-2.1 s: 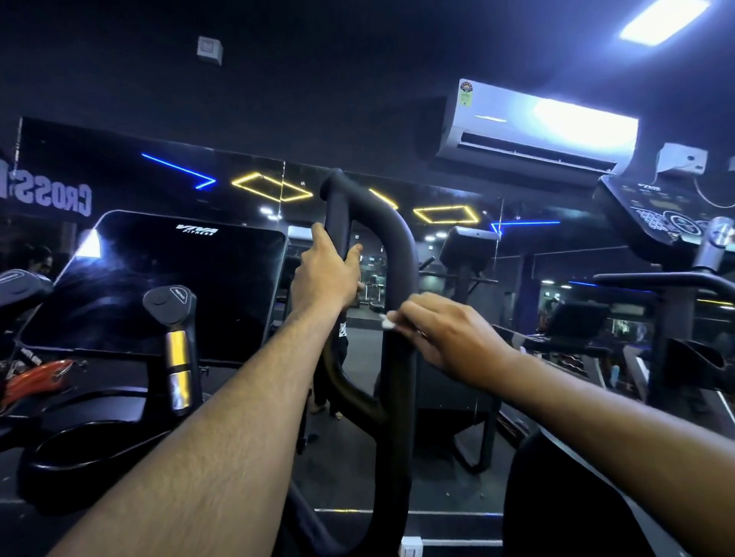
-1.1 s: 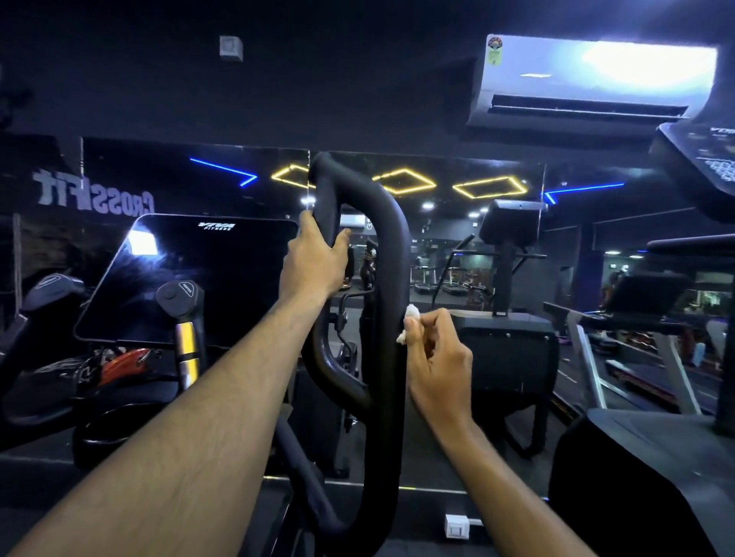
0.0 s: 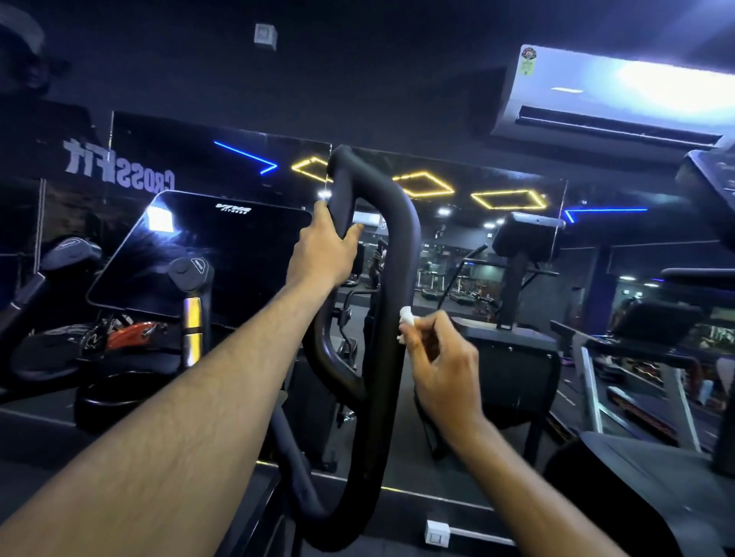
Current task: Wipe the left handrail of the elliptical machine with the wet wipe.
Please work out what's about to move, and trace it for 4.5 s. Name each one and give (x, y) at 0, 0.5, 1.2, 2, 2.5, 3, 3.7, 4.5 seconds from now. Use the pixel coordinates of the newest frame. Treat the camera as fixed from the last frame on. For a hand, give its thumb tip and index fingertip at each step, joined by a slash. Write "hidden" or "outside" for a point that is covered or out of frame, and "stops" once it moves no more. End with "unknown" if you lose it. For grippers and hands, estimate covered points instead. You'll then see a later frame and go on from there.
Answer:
crumpled white wet wipe: (405, 319) (402, 259) (376, 300) hidden hidden (369, 310) (405, 375) (402, 299)
left hand: (357, 222)/(332, 214) (359, 222)/(333, 213) (358, 221)/(331, 211) (359, 221)/(334, 214) (359, 222)/(335, 214) (358, 221)/(335, 214) (359, 223)/(334, 212) (281, 296)/(315, 308)
right hand: (406, 329)/(412, 340) (406, 263)/(414, 261) (378, 299)/(387, 298) (372, 297)/(369, 296) (374, 288)/(368, 287) (375, 322)/(382, 324) (407, 375)/(412, 389) (411, 305)/(410, 306)

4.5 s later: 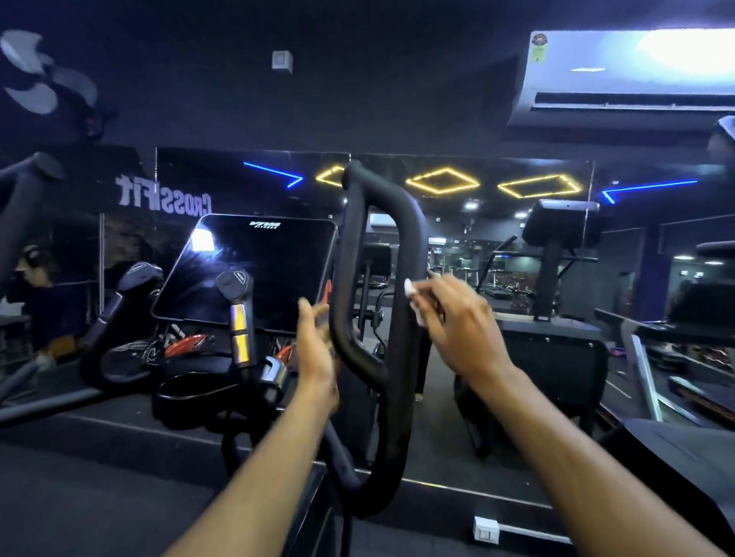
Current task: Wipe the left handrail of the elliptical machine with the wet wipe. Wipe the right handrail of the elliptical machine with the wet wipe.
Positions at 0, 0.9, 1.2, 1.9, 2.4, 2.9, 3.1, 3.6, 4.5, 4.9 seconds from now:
crumpled white wet wipe: (411, 292) (371, 292) (353, 211) (349, 304) (320, 230) (341, 375) (355, 356) (383, 405) (403, 418) (417, 337)
left hand: (308, 297)/(339, 306) (424, 420)/(411, 414) (425, 421)/(410, 413) (423, 421)/(411, 407) (424, 420)/(410, 410) (421, 424)/(407, 405) (420, 427)/(406, 412) (413, 443)/(412, 428) (410, 459)/(402, 444) (403, 464)/(405, 431)
right hand: (420, 297)/(420, 298) (374, 319)/(379, 321) (367, 210)/(362, 211) (363, 286)/(358, 287) (325, 257)/(324, 256) (369, 389)/(360, 392) (369, 343)/(366, 347) (403, 434)/(387, 425) (415, 432)/(412, 423) (430, 348)/(424, 340)

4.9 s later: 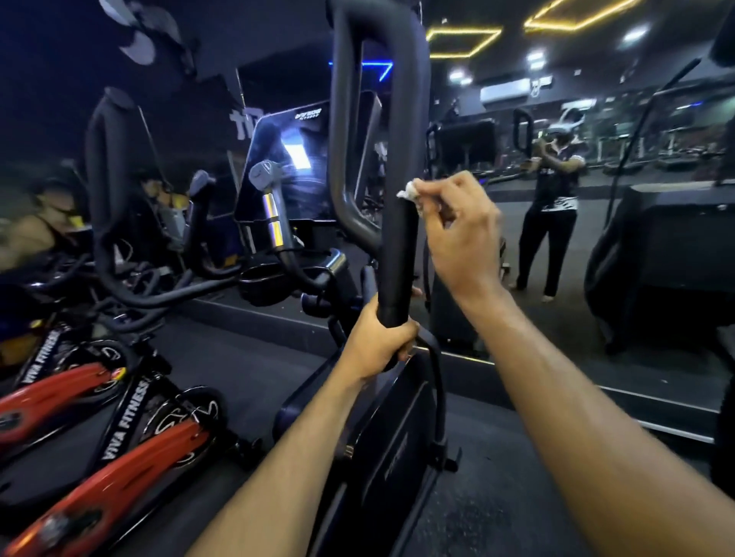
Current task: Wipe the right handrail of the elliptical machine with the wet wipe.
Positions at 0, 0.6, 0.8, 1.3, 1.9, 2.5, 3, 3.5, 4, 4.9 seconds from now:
crumpled white wet wipe: (410, 193) (394, 245) (389, 261) (377, 304) (413, 273) (403, 265) (405, 294) (403, 261) (426, 103) outside
left hand: (415, 329)/(420, 299) (415, 328)/(408, 318) (406, 329)/(416, 333) (412, 322)/(411, 307) (361, 278)/(371, 271) (345, 290)/(368, 290) (345, 287)/(366, 283) (395, 232)/(356, 224) (429, 37)/(410, 9) (415, 26)/(398, 2)
right hand: (426, 203)/(420, 195) (388, 269)/(372, 269) (377, 302)/(357, 304) (397, 311)/(388, 311) (405, 282)/(395, 273) (396, 270)/(393, 261) (405, 296)/(406, 282) (403, 267)/(405, 255) (425, 93)/(429, 92) outside

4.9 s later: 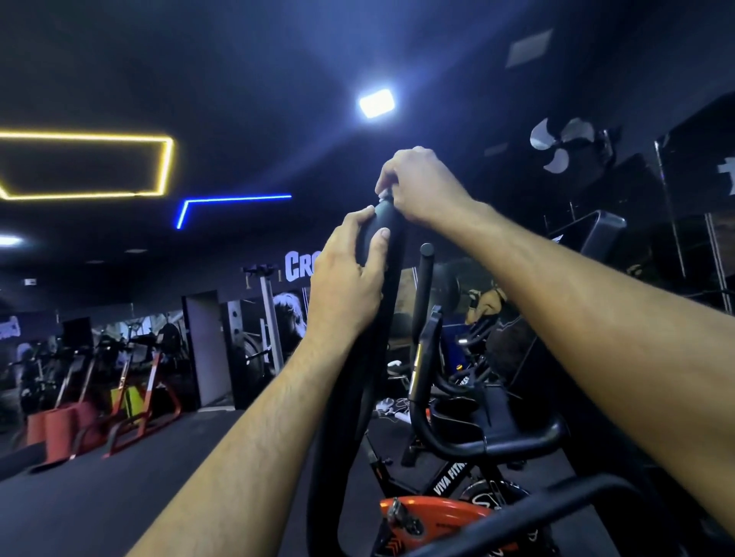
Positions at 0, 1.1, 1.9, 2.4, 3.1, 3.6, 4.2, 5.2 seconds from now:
crumpled white wet wipe: (386, 195) (386, 194) (440, 204) (421, 206) (421, 185) (405, 195) (395, 226) (384, 254)
left hand: (378, 232)/(374, 214) (380, 231)/(378, 215) (402, 200)/(389, 220) (394, 201)/(379, 213) (393, 189)/(381, 218) (380, 188)/(386, 218) (346, 217)/(386, 262) (343, 218)/(386, 254)
right hand: (399, 187)/(376, 199) (407, 191)/(388, 190) (436, 200)/(435, 190) (423, 202)/(420, 198) (426, 183)/(419, 178) (411, 197)/(406, 193) (402, 244)/(399, 232) (393, 266)/(394, 255)

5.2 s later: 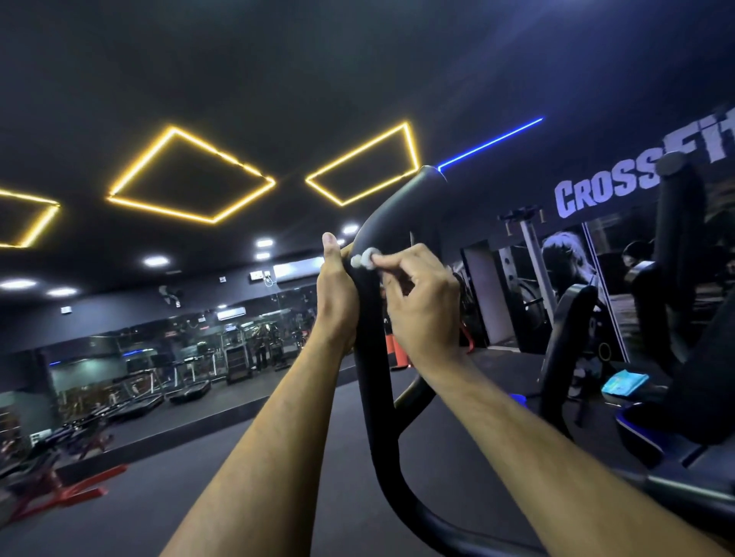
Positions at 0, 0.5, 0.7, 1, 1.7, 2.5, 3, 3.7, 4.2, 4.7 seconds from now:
crumpled white wet wipe: (366, 260) (370, 255) (384, 235) (353, 242) (344, 247) (356, 249) (401, 231) (384, 274) (387, 305) (382, 293)
left hand: (332, 234)/(387, 254) (332, 256)/(399, 283) (332, 263)/(393, 276) (331, 264)/(393, 267) (322, 268)/(388, 266) (325, 270)/(387, 273) (332, 269)/(374, 268) (332, 272)/(376, 276) (330, 273)/(389, 306) (334, 278)/(398, 305)
right hand: (384, 267)/(380, 257) (384, 268)/(376, 259) (395, 231)/(384, 217) (368, 237)/(356, 239) (358, 253)/(352, 252) (374, 259)/(361, 255) (398, 236)/(396, 235) (385, 284)/(381, 282) (392, 312)/(386, 311) (391, 292)/(391, 293)

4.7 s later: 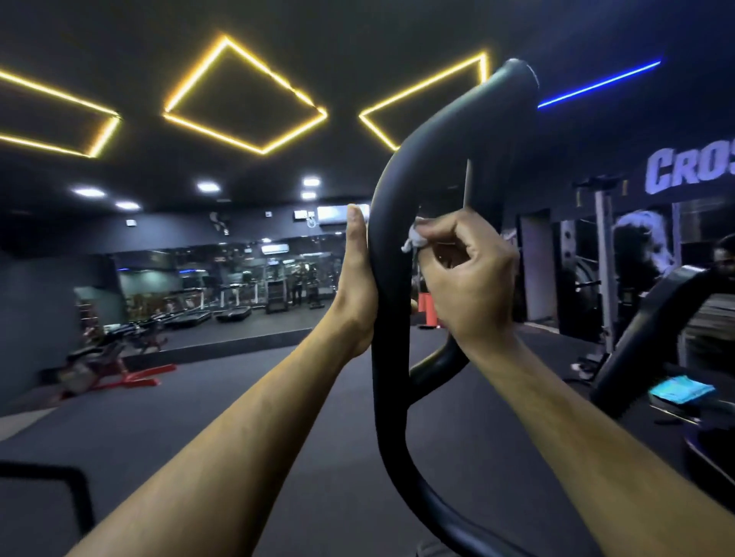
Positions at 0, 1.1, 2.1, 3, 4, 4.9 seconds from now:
crumpled white wet wipe: (415, 238) (404, 368) (384, 363) (371, 368) (413, 149) (466, 141)
left hand: (358, 209)/(434, 256) (338, 221)/(408, 236) (377, 321)/(436, 369) (390, 332)/(435, 358) (362, 196)/(399, 200) (359, 196)/(398, 201)
right hand: (426, 238)/(427, 239) (418, 370)/(414, 371) (404, 369)/(388, 360) (378, 388)/(374, 372) (416, 148)/(413, 149) (459, 125)/(455, 149)

